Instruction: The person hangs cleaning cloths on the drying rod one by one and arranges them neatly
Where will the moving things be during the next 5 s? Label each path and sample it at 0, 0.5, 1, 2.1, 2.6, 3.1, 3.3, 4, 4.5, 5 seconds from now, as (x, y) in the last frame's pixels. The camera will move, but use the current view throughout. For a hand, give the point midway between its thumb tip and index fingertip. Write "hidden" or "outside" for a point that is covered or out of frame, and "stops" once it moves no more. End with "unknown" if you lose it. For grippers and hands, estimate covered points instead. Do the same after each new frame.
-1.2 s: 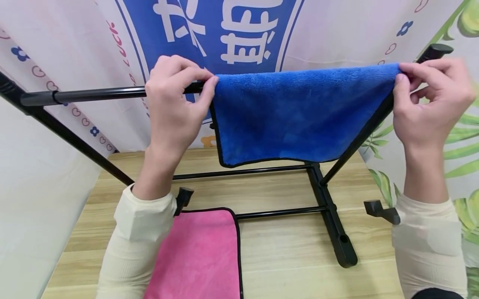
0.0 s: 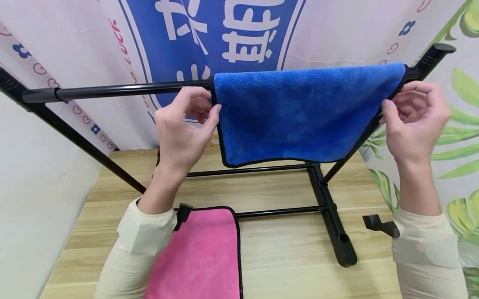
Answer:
blue cleaning cloth: (299, 111) (304, 109) (306, 109) (308, 108) (314, 107) (325, 106) stops
left hand: (207, 101) (208, 88) (213, 83) (215, 91) (215, 87) (231, 81) (235, 82) (231, 90) (242, 88) (235, 90)
right hand: (387, 94) (401, 77) (405, 74) (401, 84) (408, 80) (422, 73) (422, 74) (411, 72) (414, 71) (404, 77)

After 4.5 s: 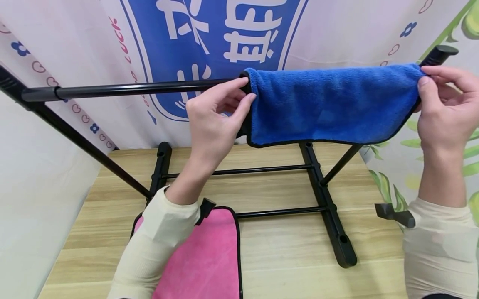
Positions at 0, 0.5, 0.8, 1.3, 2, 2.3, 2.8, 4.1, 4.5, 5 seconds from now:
left hand: (244, 88) (237, 91) (239, 90) (241, 91) (236, 94) (234, 97) (225, 110) (202, 165) (195, 178) (194, 195)
right hand: (416, 73) (406, 79) (401, 84) (402, 83) (409, 87) (411, 90) (405, 104) (353, 147) (339, 159) (332, 168)

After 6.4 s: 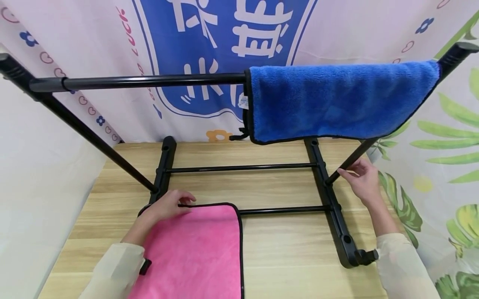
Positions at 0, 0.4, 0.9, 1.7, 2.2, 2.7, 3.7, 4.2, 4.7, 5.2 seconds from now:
pink cleaning cloth: (189, 253) (189, 253) (189, 253) (189, 257) (189, 257) (190, 257) (199, 238) (197, 227) (193, 223) (197, 214)
left hand: (188, 205) (186, 206) (187, 203) (190, 225) (191, 232) (191, 230) (193, 211) (192, 204) (192, 198) (188, 186)

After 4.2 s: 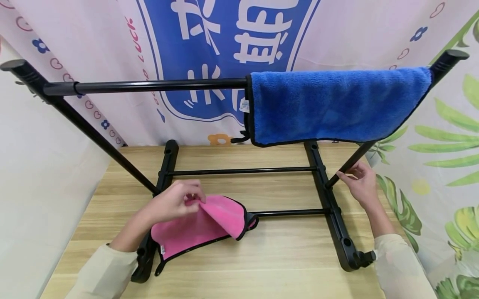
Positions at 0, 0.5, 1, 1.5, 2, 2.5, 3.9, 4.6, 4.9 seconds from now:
pink cleaning cloth: (199, 226) (196, 221) (200, 212) (196, 199) (192, 184) (187, 174) (170, 139) (164, 138) (163, 138)
left hand: (194, 205) (194, 199) (191, 187) (185, 174) (175, 158) (167, 142) (133, 90) (130, 82) (129, 81)
right hand: (334, 172) (333, 172) (334, 173) (334, 172) (334, 172) (334, 173) (335, 173) (323, 180) (290, 184)

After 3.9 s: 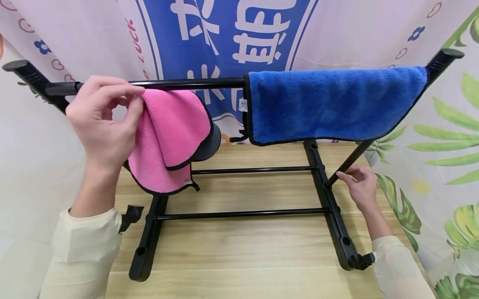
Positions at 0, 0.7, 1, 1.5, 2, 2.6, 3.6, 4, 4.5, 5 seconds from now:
pink cleaning cloth: (169, 138) (163, 137) (163, 137) (164, 137) (165, 137) (166, 137) (193, 150) (202, 152) (206, 142) (208, 146)
left hand: (133, 90) (130, 81) (129, 80) (129, 81) (128, 82) (125, 81) (166, 118) (178, 119) (183, 99) (177, 97)
right hand: (334, 172) (322, 179) (289, 183) (263, 168) (231, 142) (208, 118) (195, 104) (188, 103) (188, 96) (194, 90)

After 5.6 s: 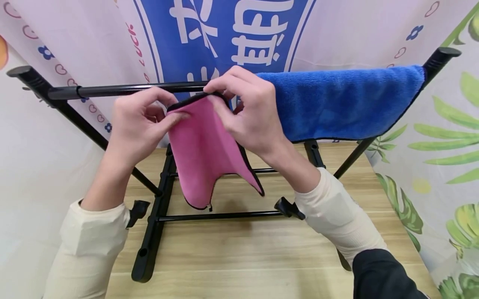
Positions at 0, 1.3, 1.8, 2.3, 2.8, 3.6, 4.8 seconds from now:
pink cleaning cloth: (207, 146) (197, 149) (187, 142) (174, 141) (165, 134) (164, 129) (161, 119)
left hand: (174, 111) (103, 112) (80, 101) (62, 91) (54, 78) (51, 69) (58, 54)
right hand: (202, 92) (237, 95) (238, 97) (233, 95) (224, 90) (221, 71) (216, 63)

